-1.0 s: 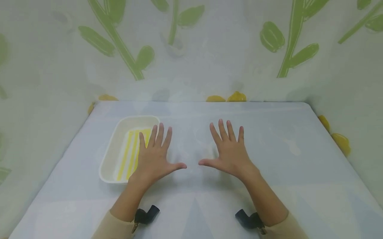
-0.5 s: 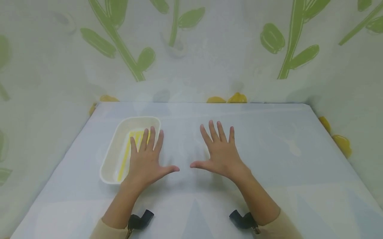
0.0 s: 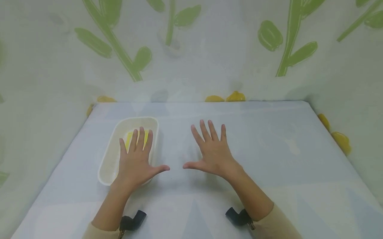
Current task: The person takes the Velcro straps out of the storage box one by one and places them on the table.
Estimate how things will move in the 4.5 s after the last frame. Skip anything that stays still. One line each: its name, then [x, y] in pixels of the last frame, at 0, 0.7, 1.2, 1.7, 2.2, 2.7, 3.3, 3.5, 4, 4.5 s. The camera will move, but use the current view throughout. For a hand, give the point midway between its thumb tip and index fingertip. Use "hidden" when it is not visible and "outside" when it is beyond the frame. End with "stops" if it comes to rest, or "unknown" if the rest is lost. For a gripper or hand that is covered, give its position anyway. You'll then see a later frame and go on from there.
white storage box: [129, 151] [129, 151] [129, 151] [129, 151] [130, 151] [130, 151] [134, 151] [136, 150] [140, 151] [147, 150]

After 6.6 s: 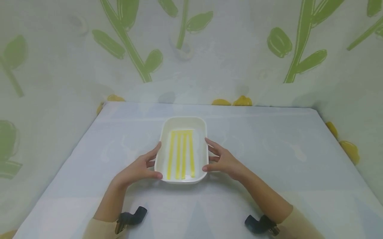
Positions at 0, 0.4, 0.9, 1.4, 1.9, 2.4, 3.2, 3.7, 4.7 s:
white storage box: [182, 150] [187, 150] [194, 150] [201, 152] [208, 153] [213, 154] [216, 155] stops
left hand: [161, 160] [166, 160] [173, 160] [180, 161] [187, 162] [191, 163] [193, 163] [192, 155] [193, 154]
right hand: [202, 153] [207, 154] [214, 155] [222, 156] [229, 158] [235, 159] [243, 145] [238, 136] [210, 114]

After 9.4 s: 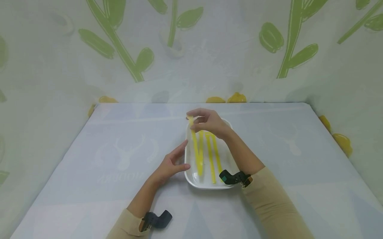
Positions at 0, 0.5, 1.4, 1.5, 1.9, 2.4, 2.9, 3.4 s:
yellow Velcro strap: [196, 146] [192, 141] [193, 136] [193, 136] [193, 129] [195, 134] [193, 134] [200, 121]
yellow Velcro strap: [201, 153] [201, 153] [198, 150] [198, 150] [196, 149] [202, 145] [203, 148] [197, 148]
left hand: [189, 154] [197, 161] [196, 164] [195, 164] [195, 164] [195, 156] [197, 164] [197, 164]
right hand: [188, 122] [186, 120] [188, 113] [188, 112] [190, 105] [188, 109] [187, 110] [197, 95]

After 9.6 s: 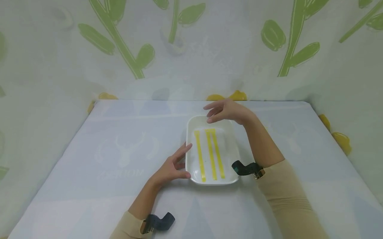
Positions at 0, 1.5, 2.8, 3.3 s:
yellow Velcro strap: [200, 156] [200, 156] [198, 144] [201, 134]
right hand: [205, 116] [195, 137] [192, 123] [194, 114]

